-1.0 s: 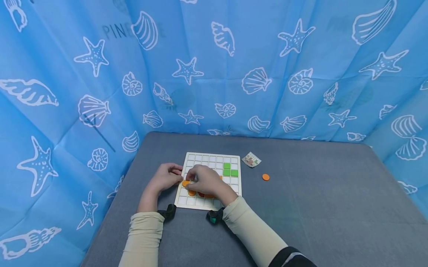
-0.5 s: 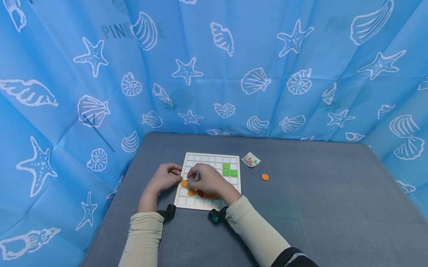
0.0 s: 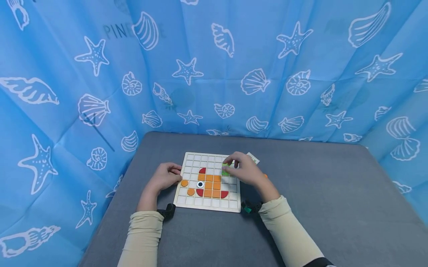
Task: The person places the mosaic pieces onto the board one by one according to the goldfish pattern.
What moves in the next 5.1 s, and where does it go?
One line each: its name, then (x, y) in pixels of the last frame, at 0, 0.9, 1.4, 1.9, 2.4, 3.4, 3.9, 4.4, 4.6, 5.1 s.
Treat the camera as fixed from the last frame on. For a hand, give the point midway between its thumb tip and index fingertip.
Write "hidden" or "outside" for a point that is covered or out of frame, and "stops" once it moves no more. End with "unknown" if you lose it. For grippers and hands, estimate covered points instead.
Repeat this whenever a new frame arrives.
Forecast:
orange round mosaic piece: (265, 176) (265, 176) (265, 177) (264, 177) (264, 177) (261, 169) (220, 159) (194, 166) (191, 167) (188, 169)
right hand: (227, 167) (264, 175) (266, 177) (267, 178) (267, 178) (263, 170) (223, 160) (196, 167) (192, 168) (190, 169)

